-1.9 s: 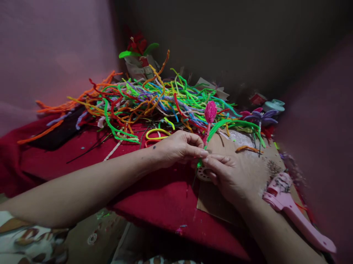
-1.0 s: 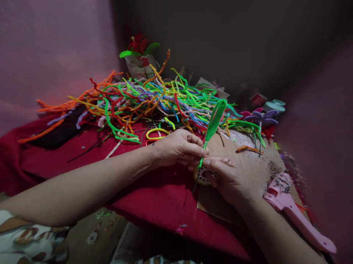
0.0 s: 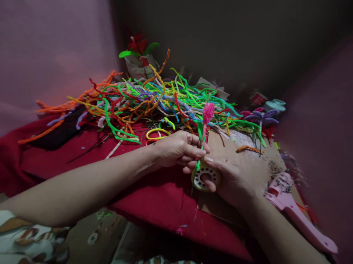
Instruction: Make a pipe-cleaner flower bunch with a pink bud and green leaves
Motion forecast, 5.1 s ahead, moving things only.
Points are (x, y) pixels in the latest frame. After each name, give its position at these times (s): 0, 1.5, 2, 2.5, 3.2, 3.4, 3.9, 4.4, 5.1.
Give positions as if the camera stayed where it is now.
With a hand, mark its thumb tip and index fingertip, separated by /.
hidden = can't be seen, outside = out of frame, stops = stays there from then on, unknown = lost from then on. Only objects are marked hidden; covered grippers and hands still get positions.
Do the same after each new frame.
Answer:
left hand: (208, 155)/(209, 152) (211, 152)/(210, 156) (207, 153)/(217, 146) (215, 157)/(210, 148) (209, 155)/(212, 153) (209, 154)/(218, 150) (212, 155)/(201, 154) (210, 153)/(210, 153) (215, 153)/(208, 152)
right hand: (204, 159)/(189, 165) (200, 164)/(190, 168) (201, 164)/(190, 169) (201, 162)/(200, 175) (202, 165)/(188, 169) (201, 167)/(188, 172) (202, 161)/(192, 171) (203, 164)/(188, 168) (201, 160)/(195, 171)

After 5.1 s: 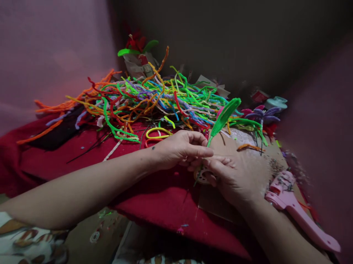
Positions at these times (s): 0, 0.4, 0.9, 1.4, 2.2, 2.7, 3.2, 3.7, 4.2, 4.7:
pink pipe-cleaner bud with green leaf: (211, 136) (205, 134) (208, 138) (209, 144) (212, 149) stops
yellow and white tape roll: (205, 175) (205, 176) (214, 176) (215, 178) (223, 182) (220, 182) (219, 182) (220, 182) stops
scissors with red and yellow handles: (159, 134) (159, 134) (159, 134) (159, 134) (167, 143) (158, 193) (162, 222) (172, 209) (174, 203) (167, 203)
left hand: (216, 152)/(208, 150) (214, 150)/(207, 154) (207, 150)/(217, 153) (210, 157)/(214, 157) (162, 143)/(164, 140) (158, 207)/(160, 200) (163, 229)/(168, 236) (174, 223)/(178, 231) (183, 220)/(175, 210) (166, 233)/(164, 214)
right hand: (202, 159)/(195, 170) (202, 161)/(190, 168) (202, 166)/(198, 173) (202, 169)/(203, 183) (211, 168)/(208, 177) (210, 167)/(208, 175) (210, 168)/(206, 176) (211, 167)/(207, 176) (211, 168)/(212, 177) (212, 166)/(208, 171)

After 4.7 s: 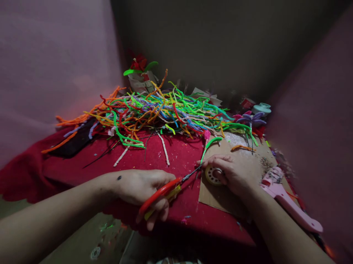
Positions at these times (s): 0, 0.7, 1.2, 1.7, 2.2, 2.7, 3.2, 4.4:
yellow and white tape roll: (215, 174) (215, 175) (216, 174) (216, 173) (216, 173) (216, 172) (214, 168) (224, 163)
scissors with red and yellow handles: (172, 190) (166, 149) stops
left hand: (172, 216)/(170, 204) (189, 158)/(190, 157) (203, 167)/(203, 166) (203, 163)/(199, 165) (201, 161)/(199, 155) (204, 153)/(203, 156) (206, 155)/(202, 159) (206, 156)/(197, 159)
right hand: (208, 164)/(205, 168) (209, 164)/(204, 168) (210, 163)/(206, 169) (210, 162)/(205, 167) (209, 163)/(204, 166) (210, 160)/(205, 165) (209, 161)/(202, 163) (219, 159)/(212, 156)

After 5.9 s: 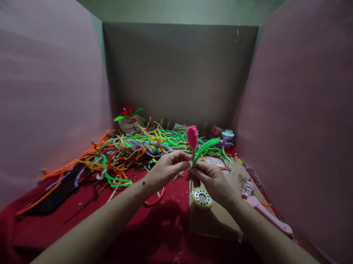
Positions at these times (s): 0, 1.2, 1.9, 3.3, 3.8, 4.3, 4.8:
pink pipe-cleaner bud with green leaf: (194, 154) (195, 165) (192, 163) (176, 145) (186, 151) (182, 148) (176, 146)
pink and purple pipe-cleaner flower bunch: (223, 143) (223, 143) (223, 143) (223, 143) (227, 136) (233, 126) (208, 142)
left hand: (192, 165)/(191, 163) (195, 176)/(203, 173) (196, 173)/(195, 173) (189, 165)/(189, 170) (192, 175)/(190, 176) (189, 169)/(188, 170) (185, 163)/(186, 165)
right hand: (190, 171)/(188, 179) (195, 175)/(193, 181) (193, 175)/(190, 179) (199, 170)/(195, 171) unknown

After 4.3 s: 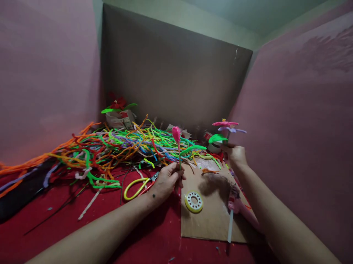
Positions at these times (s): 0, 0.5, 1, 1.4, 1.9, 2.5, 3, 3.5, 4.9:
pink pipe-cleaner bud with green leaf: (179, 150) (174, 147) (178, 148) (185, 150) (192, 156) (194, 155) (197, 159) (196, 156) (196, 155)
pink and purple pipe-cleaner flower bunch: (226, 133) (205, 146) (205, 154) (206, 157) (208, 161) stops
left hand: (185, 171)/(183, 173) (182, 166)/(181, 168) (185, 166)/(187, 167) (188, 169)/(192, 167) (192, 172)/(197, 172) (192, 175)/(197, 169) (189, 177)/(189, 175) (188, 178)/(190, 177) (192, 173)/(189, 177)
right hand: (218, 142)/(217, 148) (194, 163)/(192, 165) (189, 170)/(188, 173) (190, 174)/(187, 176) (188, 173)/(189, 181) (187, 172)/(188, 173) (188, 174)/(184, 169) (191, 170)/(186, 172) (192, 172)/(189, 173)

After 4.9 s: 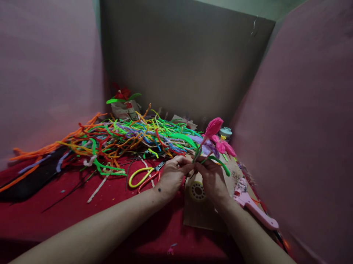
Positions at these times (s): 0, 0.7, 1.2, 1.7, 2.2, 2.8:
pink pipe-cleaner bud with green leaf: (201, 145) (204, 146) (204, 146) (202, 145) (194, 137) (203, 144)
left hand: (196, 164)/(193, 168) (196, 166)/(196, 167) (197, 166)/(192, 167) (195, 165)/(191, 170) (190, 159)/(189, 165) (195, 165)/(193, 169)
right hand: (196, 163)/(193, 164) (195, 163)/(192, 159) (195, 162)/(192, 162) (195, 161)/(191, 165) (197, 162)/(193, 157) (196, 163)/(197, 174)

